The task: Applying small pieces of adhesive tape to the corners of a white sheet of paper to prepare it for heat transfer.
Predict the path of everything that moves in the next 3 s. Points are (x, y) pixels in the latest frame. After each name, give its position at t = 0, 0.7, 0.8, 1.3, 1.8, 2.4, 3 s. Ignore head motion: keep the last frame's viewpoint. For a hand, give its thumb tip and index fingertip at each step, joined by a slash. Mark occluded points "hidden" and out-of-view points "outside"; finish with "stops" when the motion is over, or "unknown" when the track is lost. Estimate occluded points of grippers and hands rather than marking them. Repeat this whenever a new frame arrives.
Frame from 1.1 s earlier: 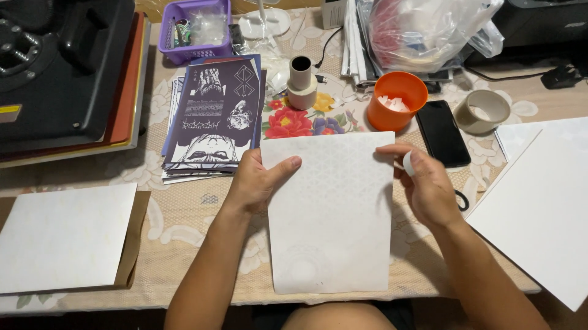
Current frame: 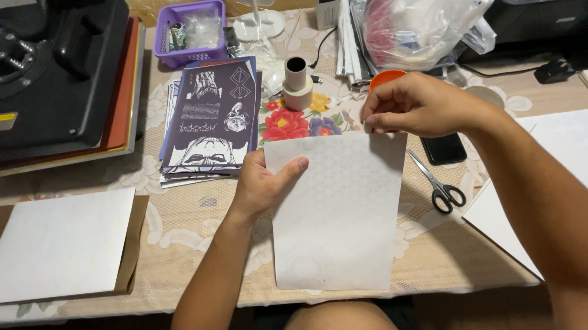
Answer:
white sheet of transfer paper: (334, 211) (333, 209) (333, 210) (334, 209) (333, 209) (335, 210) (361, 142)
left hand: (305, 161)/(302, 160) (304, 156)/(299, 158) (305, 155)/(300, 157) (305, 152)/(300, 152) (308, 154)/(302, 153) (310, 157)/(306, 153) (275, 188)/(284, 159)
right hand: (369, 125)/(367, 129) (363, 146)/(358, 127) (365, 145)/(359, 131) (363, 127)/(355, 117) (360, 148)/(353, 125) (360, 148)/(356, 119) (428, 72)/(438, 60)

